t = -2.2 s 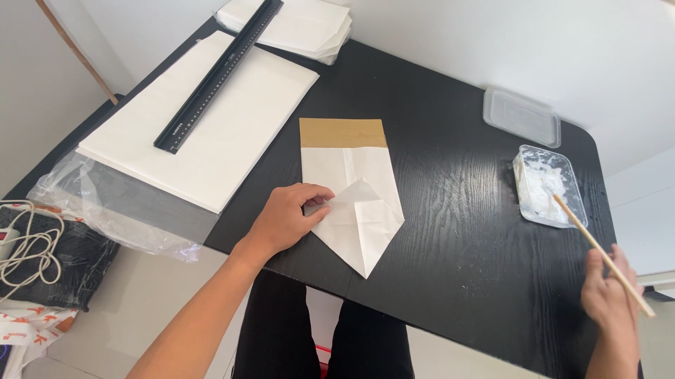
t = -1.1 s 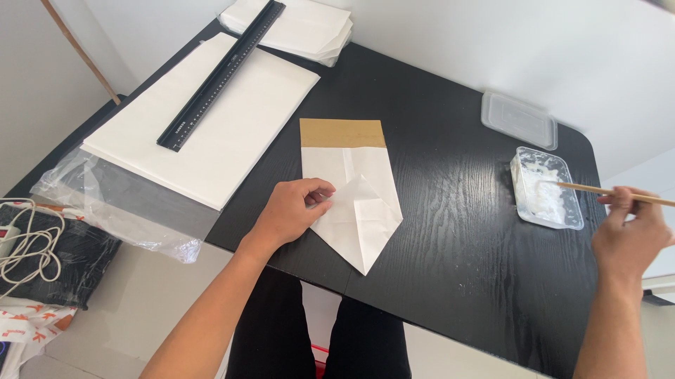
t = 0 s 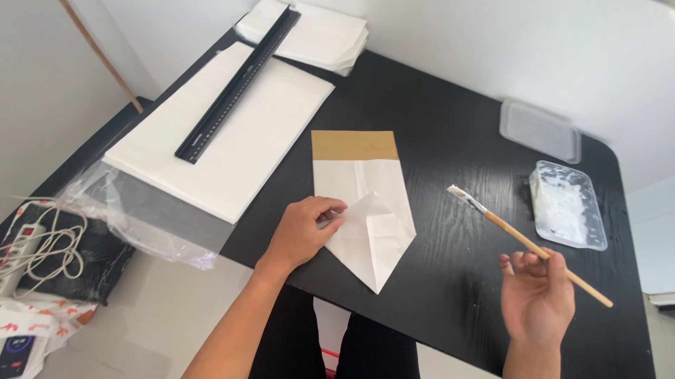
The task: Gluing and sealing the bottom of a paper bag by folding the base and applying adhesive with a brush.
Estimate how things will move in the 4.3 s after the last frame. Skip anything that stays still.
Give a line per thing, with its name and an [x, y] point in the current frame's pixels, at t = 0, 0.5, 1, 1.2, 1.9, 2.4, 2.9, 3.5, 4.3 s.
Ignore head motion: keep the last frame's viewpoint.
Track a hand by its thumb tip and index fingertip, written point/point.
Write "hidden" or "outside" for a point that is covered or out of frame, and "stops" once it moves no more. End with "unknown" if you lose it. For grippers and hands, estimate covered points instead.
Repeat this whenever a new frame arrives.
wooden-handled glue brush: [526, 242] [451, 273] [438, 282] [440, 282] [434, 282] [435, 282] [428, 284] stops
right hand: [559, 256]/[542, 253] [458, 279]/[455, 270] [441, 287]/[439, 277] [440, 287]/[437, 276] [432, 287]/[432, 278] [433, 288]/[433, 277] [426, 289]/[425, 282] stops

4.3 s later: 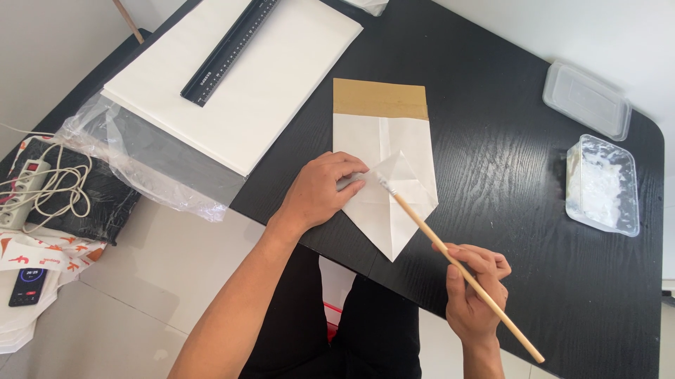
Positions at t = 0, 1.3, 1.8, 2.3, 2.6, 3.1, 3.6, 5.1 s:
wooden-handled glue brush: [454, 261] [651, 190] [670, 186] outside outside [584, 135] [521, 151] [514, 153]
right hand: [451, 264]/[448, 258] outside/[658, 228] outside outside outside [603, 131]/[594, 140] [531, 141]/[520, 147] [516, 143]/[506, 149]

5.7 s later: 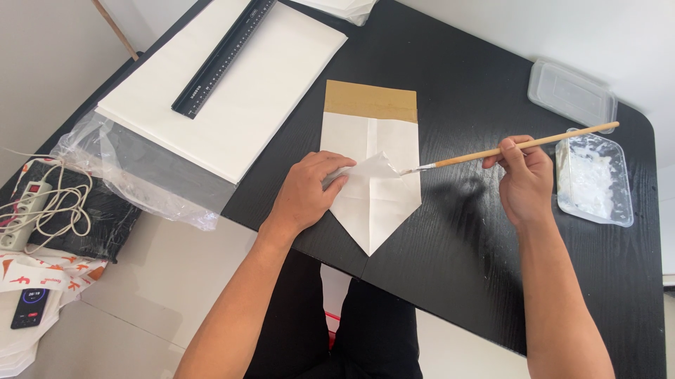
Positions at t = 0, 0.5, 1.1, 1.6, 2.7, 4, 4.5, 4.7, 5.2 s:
wooden-handled glue brush: [504, 149] [524, 151] [510, 163] [503, 161] [502, 175] [495, 195] [443, 246] [439, 245] [431, 240]
right hand: [506, 139]/[499, 147] [530, 140]/[520, 148] [503, 153]/[502, 166] [497, 149]/[494, 163] [521, 171]/[510, 173] [485, 190]/[486, 189] [439, 244]/[443, 240] [435, 244]/[437, 235] [428, 242]/[430, 233]

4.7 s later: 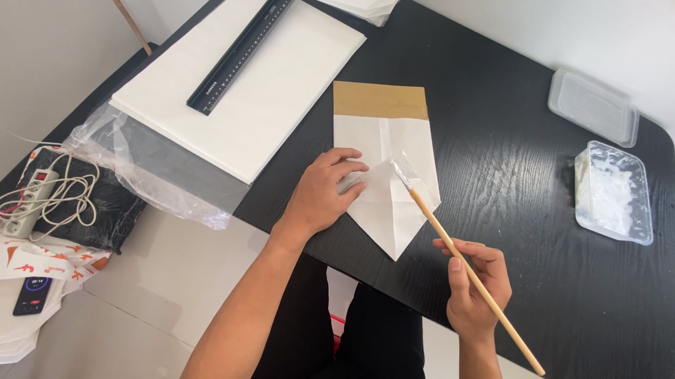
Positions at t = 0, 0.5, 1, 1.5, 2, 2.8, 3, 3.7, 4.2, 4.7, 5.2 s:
wooden-handled glue brush: [459, 257] [451, 252] [451, 251] [452, 252] [448, 258] [452, 256] [458, 248] [578, 171] [539, 144] [526, 148] [527, 147]
left hand: [362, 184]/[367, 172] [362, 184]/[367, 171] [362, 185]/[367, 172] [362, 185]/[367, 171] [362, 185]/[368, 171] [362, 185]/[368, 170] [363, 185]/[367, 171] [346, 186]/[363, 165] stops
right hand: [456, 256]/[458, 247] [448, 254]/[450, 244] [447, 253]/[449, 243] [446, 253]/[447, 244] [440, 253]/[440, 247] [445, 252]/[444, 245] [456, 253]/[458, 239] [580, 168]/[569, 164] [531, 141]/[521, 141] [524, 146]/[513, 145] [521, 145]/[511, 145]

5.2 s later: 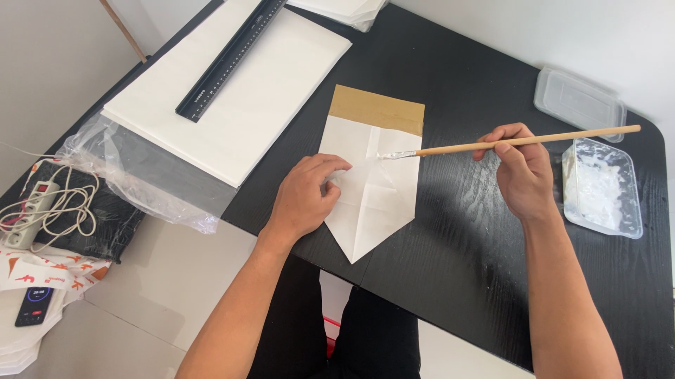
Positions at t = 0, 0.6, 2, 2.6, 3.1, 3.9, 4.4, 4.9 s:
wooden-handled glue brush: [504, 143] [502, 147] [504, 147] [514, 147] [518, 150] [519, 152] [512, 151] [519, 158]
right hand: [499, 142]/[489, 142] [497, 144]/[487, 145] [500, 145]/[492, 144] [507, 147]/[499, 144] [510, 150]/[502, 149] [503, 154]/[492, 154] [500, 149]/[487, 148] [509, 155]/[501, 153]

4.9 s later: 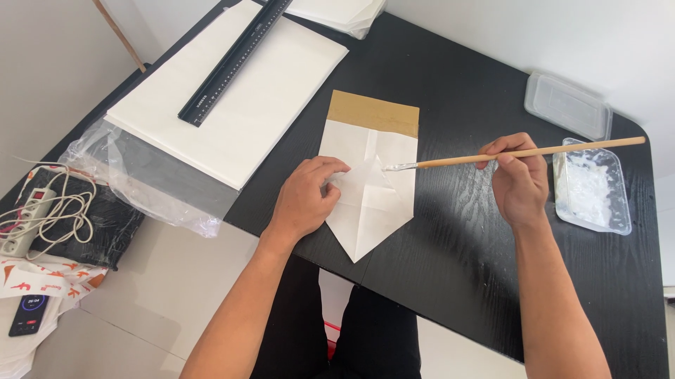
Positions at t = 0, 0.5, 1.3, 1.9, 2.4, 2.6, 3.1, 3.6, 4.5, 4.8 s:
wooden-handled glue brush: [510, 155] [541, 157] [668, 221] [655, 250] [631, 247] stops
left hand: [329, 186]/[347, 171] [328, 186]/[346, 171] [340, 185]/[350, 172] [341, 185]/[350, 172] [344, 187]/[349, 169] [344, 185]/[349, 169] [346, 189]/[348, 173] [347, 188]/[350, 171] [347, 192]/[359, 181] [347, 193]/[360, 181]
right hand: [501, 155]/[494, 153] [525, 158]/[518, 155] [670, 229]/[670, 220] [642, 246]/[635, 233] [643, 290]/[653, 245] [669, 294]/outside [465, 213]/[485, 174] [389, 199]/[395, 159] [390, 195]/[384, 180] [385, 191]/[380, 180]

